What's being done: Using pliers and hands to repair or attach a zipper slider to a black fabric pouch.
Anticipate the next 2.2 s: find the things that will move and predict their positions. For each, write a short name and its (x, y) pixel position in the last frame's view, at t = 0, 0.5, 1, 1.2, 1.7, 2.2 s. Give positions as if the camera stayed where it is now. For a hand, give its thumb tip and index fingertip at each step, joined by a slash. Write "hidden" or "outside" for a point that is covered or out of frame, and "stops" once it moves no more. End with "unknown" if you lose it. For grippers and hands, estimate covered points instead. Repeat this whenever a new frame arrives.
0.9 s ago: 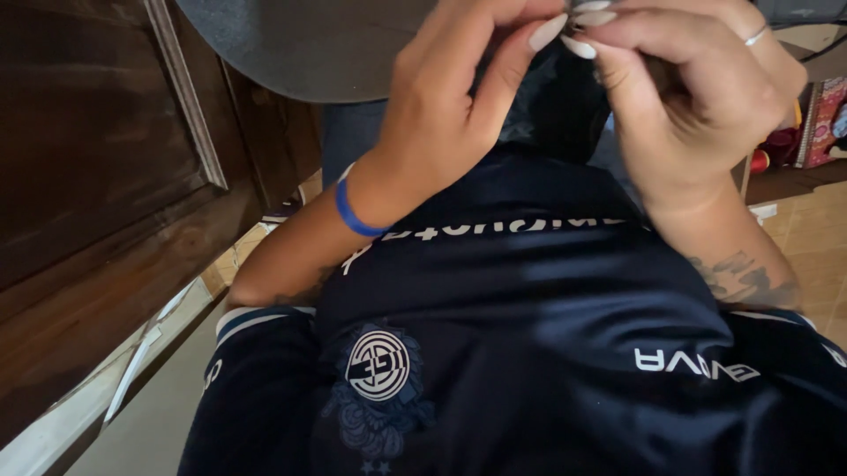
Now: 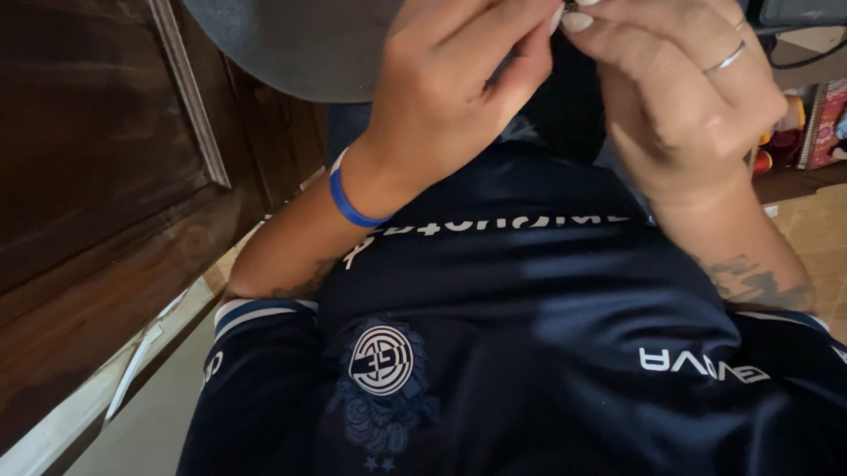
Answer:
left hand: (536, 3)/(561, 9) (528, 6)/(548, 1) (538, 21)/(555, 14) (542, 22)/(552, 14) (529, 23)/(541, 17) (535, 18)/(539, 15)
right hand: (602, 9)/(582, 21) outside/(576, 8) outside (590, 19)/outside (576, 9)/outside (569, 5)/(589, 13)

